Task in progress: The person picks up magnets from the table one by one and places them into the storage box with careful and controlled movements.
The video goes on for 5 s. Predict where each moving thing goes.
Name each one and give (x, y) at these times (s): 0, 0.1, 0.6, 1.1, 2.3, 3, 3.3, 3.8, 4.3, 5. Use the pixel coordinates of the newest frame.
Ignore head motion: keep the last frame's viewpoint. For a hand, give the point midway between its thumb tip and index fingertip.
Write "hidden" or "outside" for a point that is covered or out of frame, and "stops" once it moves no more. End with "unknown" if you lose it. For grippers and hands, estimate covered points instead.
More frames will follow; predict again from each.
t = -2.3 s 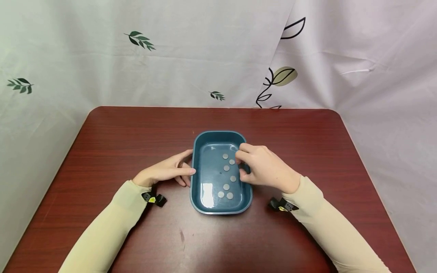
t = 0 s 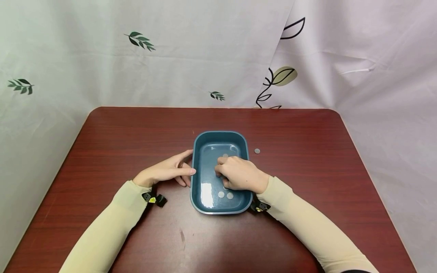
right hand: (220, 178) (220, 178) (219, 179) (220, 176) (240, 150) (252, 147) (254, 149) (257, 151) (257, 154) (249, 149)

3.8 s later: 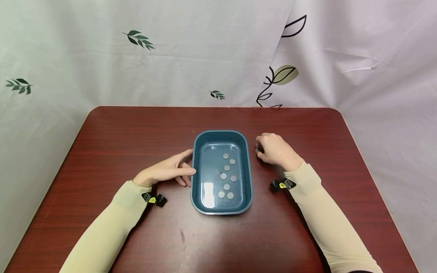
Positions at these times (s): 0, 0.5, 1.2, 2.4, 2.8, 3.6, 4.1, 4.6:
small round gray magnet: (257, 150) (258, 152) (251, 149) (221, 162) stops
right hand: (257, 151) (258, 154) (249, 148) (218, 163) (217, 165) (215, 165) (223, 163) (239, 159)

